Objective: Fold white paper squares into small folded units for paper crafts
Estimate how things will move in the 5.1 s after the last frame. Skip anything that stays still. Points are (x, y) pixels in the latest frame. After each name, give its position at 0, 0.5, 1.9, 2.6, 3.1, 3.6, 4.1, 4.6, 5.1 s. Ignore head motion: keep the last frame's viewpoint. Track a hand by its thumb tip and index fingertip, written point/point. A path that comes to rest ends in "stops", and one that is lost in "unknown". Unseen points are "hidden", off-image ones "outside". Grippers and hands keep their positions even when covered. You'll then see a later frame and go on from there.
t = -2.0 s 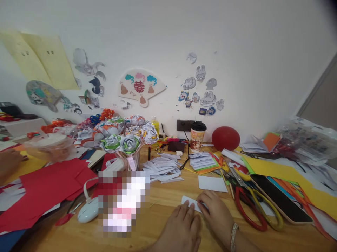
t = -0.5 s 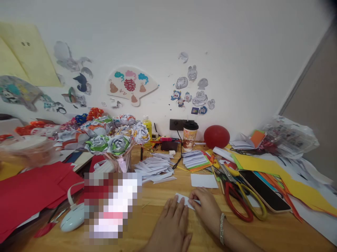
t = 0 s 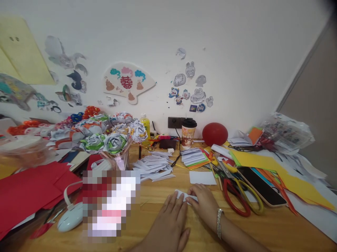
left hand: (185, 229)/(190, 202) (184, 230)/(190, 202) (181, 207)/(180, 213) (185, 216)/(185, 219) (179, 210)/(181, 214) (181, 209)/(179, 211) (181, 210)/(178, 211) (174, 205)/(172, 198) (170, 199)/(176, 188)
right hand: (188, 197)/(189, 199) (189, 197)/(189, 197) (188, 209)/(187, 216) (186, 218)/(191, 215) (188, 212)/(189, 213) (185, 218)/(189, 210) (193, 210)/(188, 208) (188, 221)/(185, 208) (198, 202)/(193, 193)

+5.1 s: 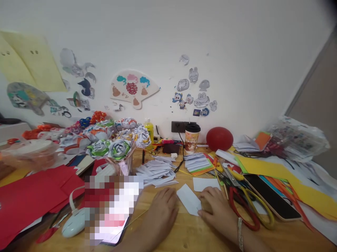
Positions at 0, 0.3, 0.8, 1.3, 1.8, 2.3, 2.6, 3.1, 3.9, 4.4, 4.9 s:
white paper piece: (189, 200) (190, 204) (187, 201) (186, 202) (187, 204) (187, 203) (187, 204) (188, 209) stops
left hand: (174, 206)/(179, 195) (173, 206)/(182, 195) (179, 212)/(186, 211) (181, 209)/(184, 213) (184, 216)/(186, 219) (188, 214)/(187, 218) (186, 212)/(186, 216) (187, 218)/(186, 223) (187, 215)/(186, 218) (186, 216)/(185, 219) (188, 217)/(185, 216)
right hand: (202, 211)/(197, 201) (204, 205)/(194, 205) (189, 213)/(188, 214) (192, 217)/(187, 214) (193, 216)/(191, 218) (190, 214)/(191, 214) (190, 216)/(191, 215) (192, 222)/(194, 223) (190, 217)/(191, 217) (191, 222)/(192, 214) (198, 208)/(193, 207)

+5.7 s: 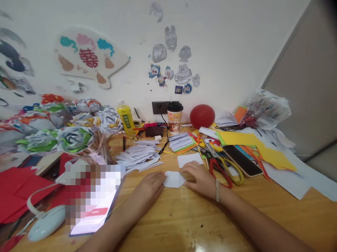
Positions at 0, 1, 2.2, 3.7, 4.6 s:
left hand: (161, 185)/(168, 177) (163, 179)/(163, 184) (167, 195)/(165, 176) (165, 184)/(163, 189) (163, 182)/(164, 182)
right hand: (183, 185)/(180, 176) (182, 179)/(183, 183) (175, 203)/(170, 192) (179, 182)/(181, 185) (182, 180)/(180, 180)

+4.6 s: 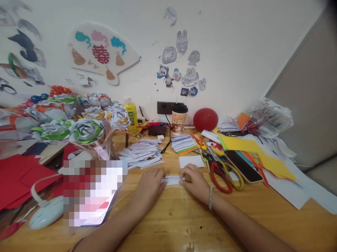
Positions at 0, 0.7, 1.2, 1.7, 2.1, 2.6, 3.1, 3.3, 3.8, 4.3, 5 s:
white paper piece: (172, 180) (172, 180) (172, 180) (174, 181) (171, 180) (171, 182) (171, 182) (171, 181) (170, 182) (159, 146) hidden
left hand: (163, 181)/(164, 181) (164, 181)/(164, 184) (162, 181)/(167, 180) (163, 190)/(168, 188) (166, 183)/(168, 188) (163, 178)/(164, 178) (165, 209)/(167, 182) (161, 203)/(165, 182) (158, 194)/(164, 187) (160, 187)/(165, 178) (162, 191)/(160, 174)
right hand: (182, 181)/(180, 180) (180, 182)/(181, 183) (177, 181)/(181, 182) (179, 181)/(177, 180) (176, 181)/(176, 185) (178, 178)/(177, 178) (183, 190)/(175, 179) (186, 189)/(178, 180) (181, 182)/(178, 185) (166, 152)/(165, 151) (194, 164)/(191, 164)

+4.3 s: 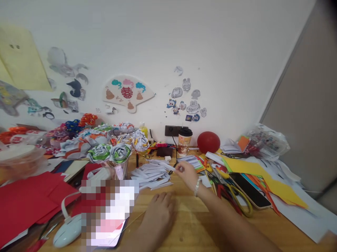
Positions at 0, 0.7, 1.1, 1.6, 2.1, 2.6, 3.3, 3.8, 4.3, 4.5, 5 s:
white paper piece: (204, 181) (196, 183) (190, 191) (184, 206) (184, 203) (186, 203) (189, 203) (191, 202) (193, 210) (194, 210) (187, 207)
left hand: (171, 209)/(175, 200) (172, 214)/(170, 195) (172, 209)/(174, 198) (188, 234)/(190, 219) (191, 238)/(189, 218) (186, 238)/(190, 218) (185, 241)/(190, 218) (184, 241)/(189, 217) (183, 215)/(188, 209) (185, 215)/(189, 213) (182, 226)/(184, 230)
right hand: (175, 172)/(174, 171) (202, 186)/(199, 187) (195, 194)/(195, 198) (187, 208)/(187, 210) (188, 205)/(187, 208) (188, 205)/(186, 206) (195, 213)/(192, 200) (198, 211)/(197, 204) (192, 216)/(189, 211) (195, 212)/(189, 214) (196, 219)/(187, 224)

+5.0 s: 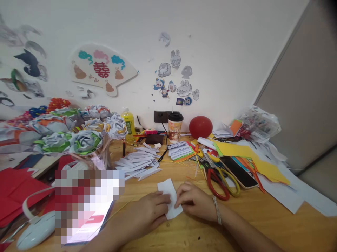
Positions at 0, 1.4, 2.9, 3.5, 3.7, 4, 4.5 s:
left hand: (168, 214)/(170, 216) (168, 202)/(168, 207) (170, 200)/(169, 203) (168, 201)/(168, 202) (168, 201)/(168, 202) (168, 201)/(168, 202) (168, 198)/(168, 200)
right hand: (184, 204)/(174, 210) (177, 206)/(173, 205) (174, 202)/(175, 202) (173, 209)/(176, 201) (173, 215)/(175, 201) (174, 211)/(174, 200) (175, 204)/(174, 196)

